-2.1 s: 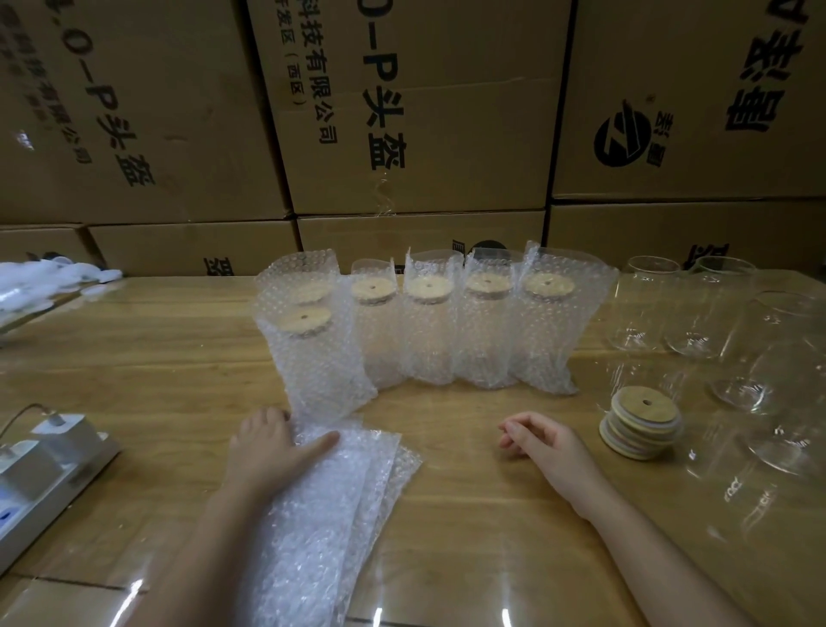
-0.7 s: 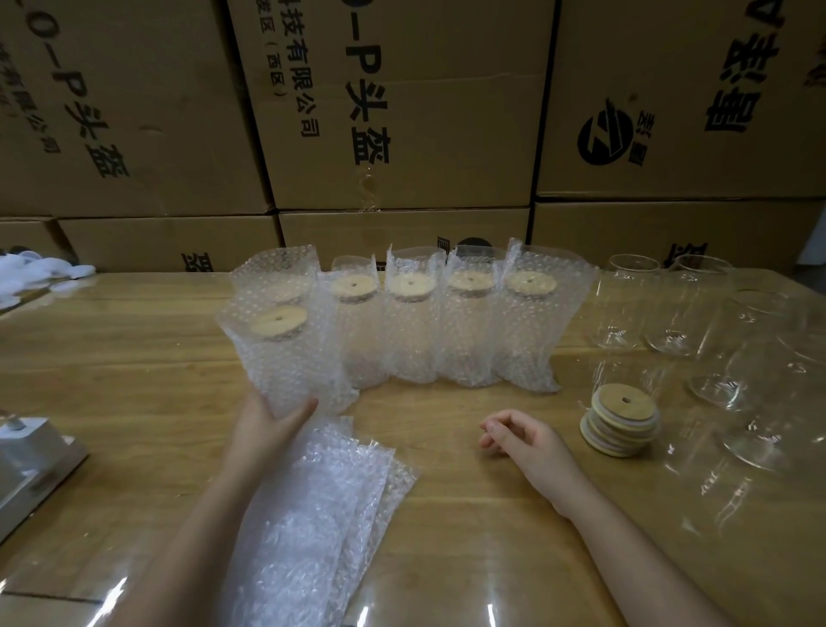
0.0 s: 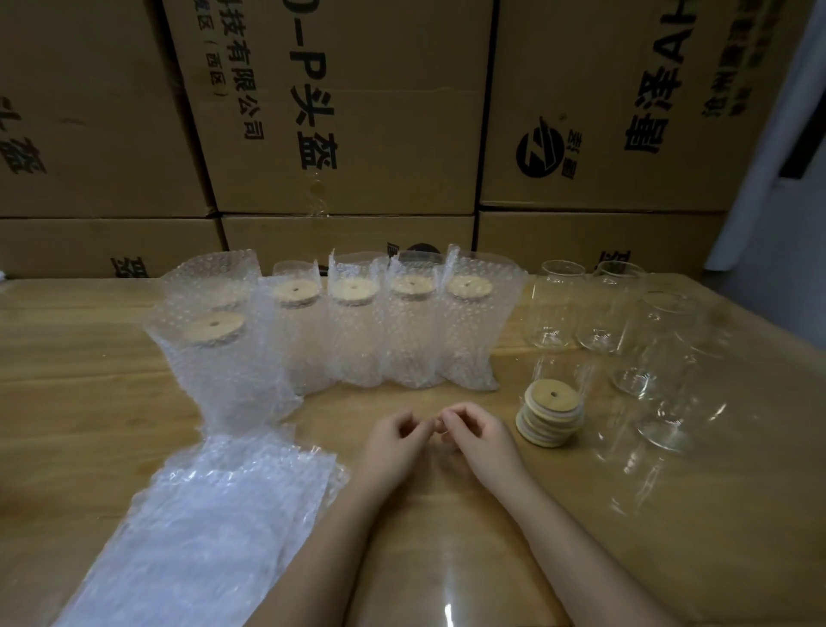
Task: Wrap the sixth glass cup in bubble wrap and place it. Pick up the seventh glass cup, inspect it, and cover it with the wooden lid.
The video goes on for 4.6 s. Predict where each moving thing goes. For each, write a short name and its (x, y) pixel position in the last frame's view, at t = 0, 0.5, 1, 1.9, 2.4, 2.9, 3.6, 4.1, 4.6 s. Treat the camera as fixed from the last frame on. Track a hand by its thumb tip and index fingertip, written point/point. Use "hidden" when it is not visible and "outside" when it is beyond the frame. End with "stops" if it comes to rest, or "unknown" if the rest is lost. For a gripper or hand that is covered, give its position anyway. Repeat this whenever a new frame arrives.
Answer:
clear glass cup: (684, 392) (684, 392) (693, 386) (436, 383) (419, 380) (414, 379) (426, 394) (415, 378) (422, 392)
left hand: (431, 422)/(429, 441) (423, 426)/(425, 446) (426, 430)/(424, 452) (383, 383)/(413, 394) (376, 375)/(377, 380) (374, 382)/(360, 370) (363, 375)/(375, 373) (358, 377)/(351, 361) (373, 381)/(369, 361)
right hand: (443, 416)/(438, 425) (668, 374)/(760, 359) (637, 405)/(726, 396) (400, 421)/(431, 374) (464, 380)/(469, 356) (470, 382)/(459, 377) (494, 367)/(454, 363) (445, 394)/(461, 358) (453, 390)/(472, 346)

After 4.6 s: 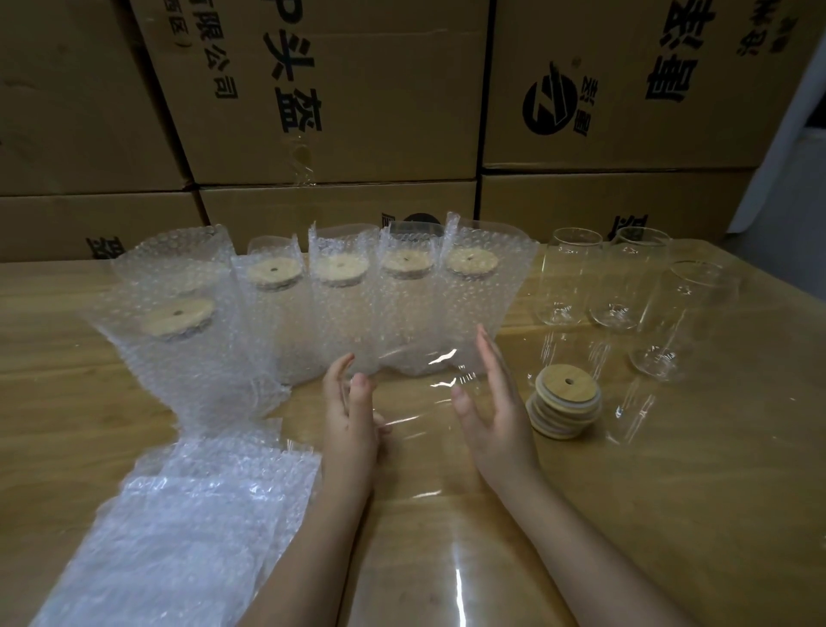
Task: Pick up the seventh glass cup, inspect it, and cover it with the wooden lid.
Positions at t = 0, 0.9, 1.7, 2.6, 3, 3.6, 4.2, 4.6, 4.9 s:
clear glass cup: (418, 384) (417, 369) (430, 402) (439, 399) (433, 399) (434, 396) (444, 386) (430, 387) (411, 389)
left hand: (362, 374)/(357, 350) (352, 367)/(343, 349) (359, 366)/(373, 356) (379, 370)/(403, 373) (372, 375)/(378, 361) (379, 369)/(388, 363) (457, 425)/(425, 348) (438, 404)/(445, 358) (423, 393)/(404, 339)
right hand: (454, 382)/(475, 330) (462, 377)/(473, 337) (449, 399)/(469, 358) (461, 393)/(482, 350) (436, 404)/(472, 354) (450, 398)/(474, 347) (470, 369)/(484, 328) (441, 388)/(465, 343) (431, 398)/(449, 345)

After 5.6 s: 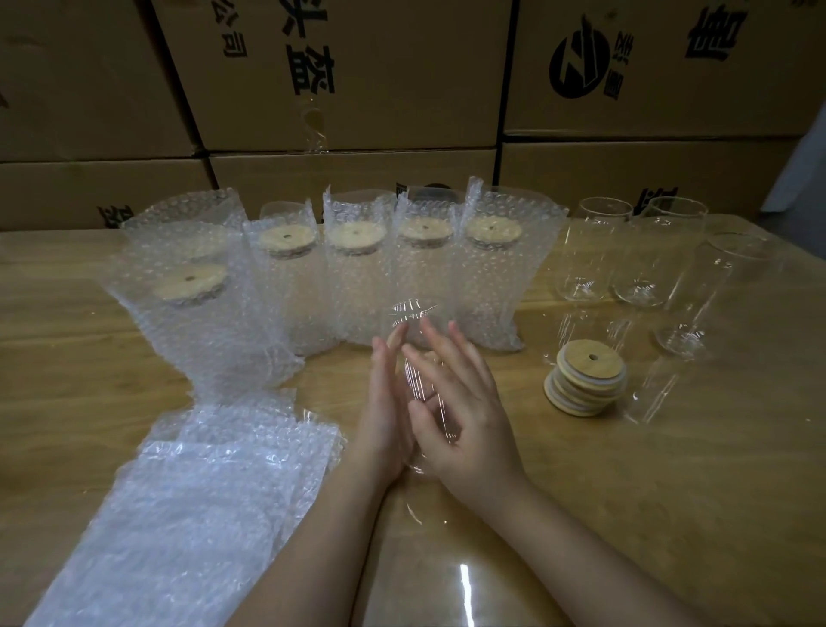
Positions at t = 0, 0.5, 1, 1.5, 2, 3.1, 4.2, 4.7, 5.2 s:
clear glass cup: (423, 379) (441, 377) (460, 375) (461, 346) (464, 352) (451, 350) (446, 353) stops
round wooden lid with hole: (592, 358) (592, 358) (592, 358) (592, 358) (592, 358) (592, 358) (489, 262) (449, 284) (445, 287)
left hand: (387, 333)/(423, 317) (431, 353)/(425, 312) (466, 379)/(476, 335) (435, 352)/(451, 342) (444, 364)/(425, 332) (483, 407)/(426, 339) (484, 404)/(424, 332) stops
right hand: (419, 392)/(406, 340) (450, 358)/(463, 316) (478, 340)/(441, 344) (440, 369)/(499, 308) (438, 378)/(490, 313) (486, 359)/(491, 308) (499, 254)/(510, 218) (463, 283)/(470, 245) (471, 287)/(444, 268)

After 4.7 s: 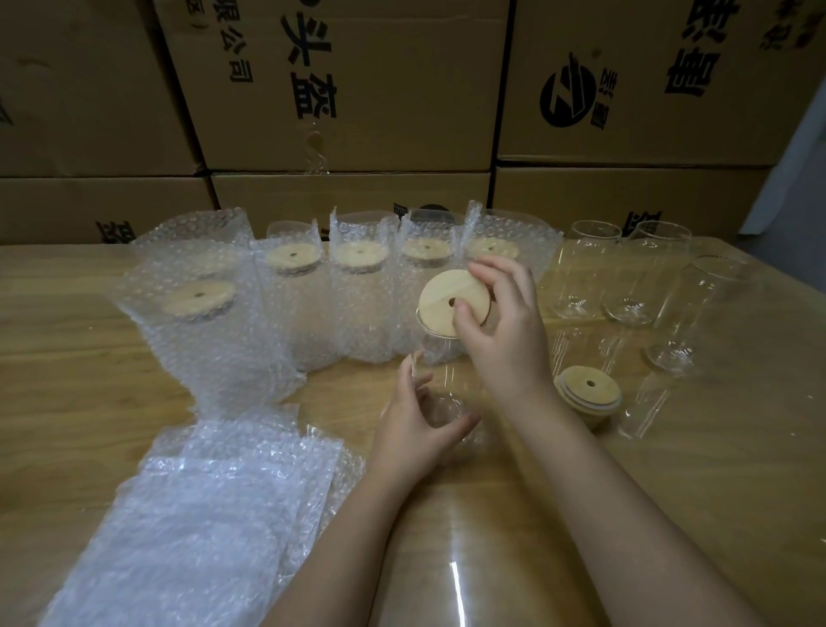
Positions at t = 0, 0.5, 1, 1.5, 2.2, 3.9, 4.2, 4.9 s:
left hand: (484, 418)/(424, 348) (485, 418)/(426, 349) (486, 418)/(426, 350) (485, 418)/(427, 352) (445, 378)/(413, 333) (437, 312)/(456, 296) unknown
right hand: (465, 301)/(472, 265) (473, 305)/(447, 286) (474, 306)/(448, 287) (476, 304)/(448, 287) (459, 316)/(454, 295) (392, 480)/(399, 467) unknown

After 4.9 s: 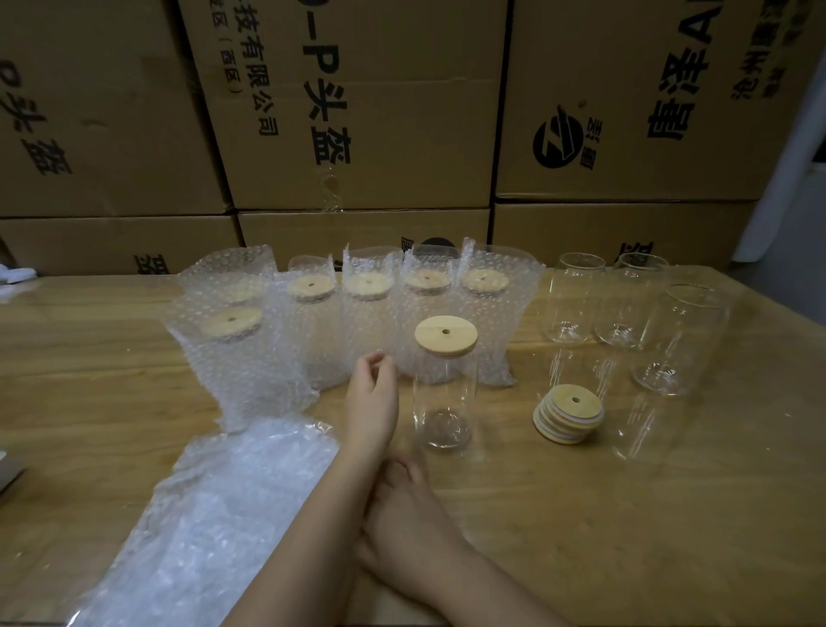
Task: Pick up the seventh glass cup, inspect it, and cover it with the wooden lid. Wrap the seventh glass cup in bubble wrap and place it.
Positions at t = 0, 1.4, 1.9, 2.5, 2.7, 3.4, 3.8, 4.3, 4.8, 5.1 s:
bubble wrap bag: (222, 520) (302, 359) (333, 443) (351, 445) (355, 446) (371, 432) (385, 441) (376, 430) (366, 375) (365, 377)

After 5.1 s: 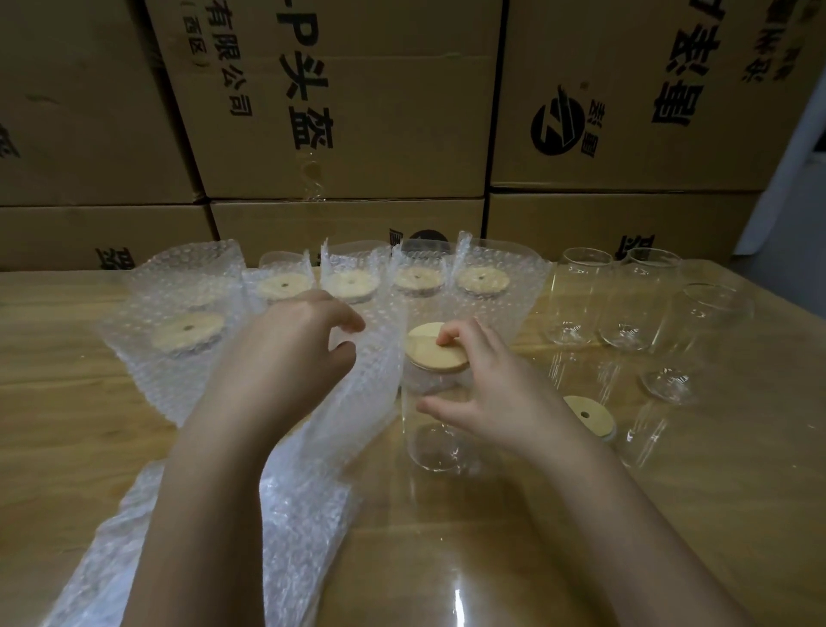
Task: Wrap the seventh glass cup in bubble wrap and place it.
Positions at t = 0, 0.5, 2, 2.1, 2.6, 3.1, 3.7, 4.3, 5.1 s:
clear glass cup: (439, 408) (486, 319) (493, 291) (496, 295) (477, 312) (469, 317) (433, 347) (404, 393) (429, 407)
round wooden lid with hole: (439, 345) (540, 260) (578, 253) (580, 252) (543, 268) (520, 269) (463, 297) (408, 333) (427, 355)
bubble wrap bag: (346, 394) (360, 390) (397, 346) (406, 346) (425, 355) (433, 356) (419, 363) (404, 396) (431, 401)
left hand: (350, 331)/(365, 311) (354, 343)/(374, 310) (466, 354)/(425, 239) (469, 362)/(430, 245) (481, 363)/(454, 265) (495, 379)/(438, 262) (486, 356)/(435, 268) (446, 342)/(414, 292) (418, 350)/(424, 288)
right hand: (412, 403)/(435, 343) (501, 320)/(540, 253) (532, 259)/(562, 248) (543, 255)/(559, 247) (506, 284)/(537, 259) (481, 305)/(514, 263) (456, 324)/(457, 295) (425, 339)/(409, 325) (516, 328)/(502, 341)

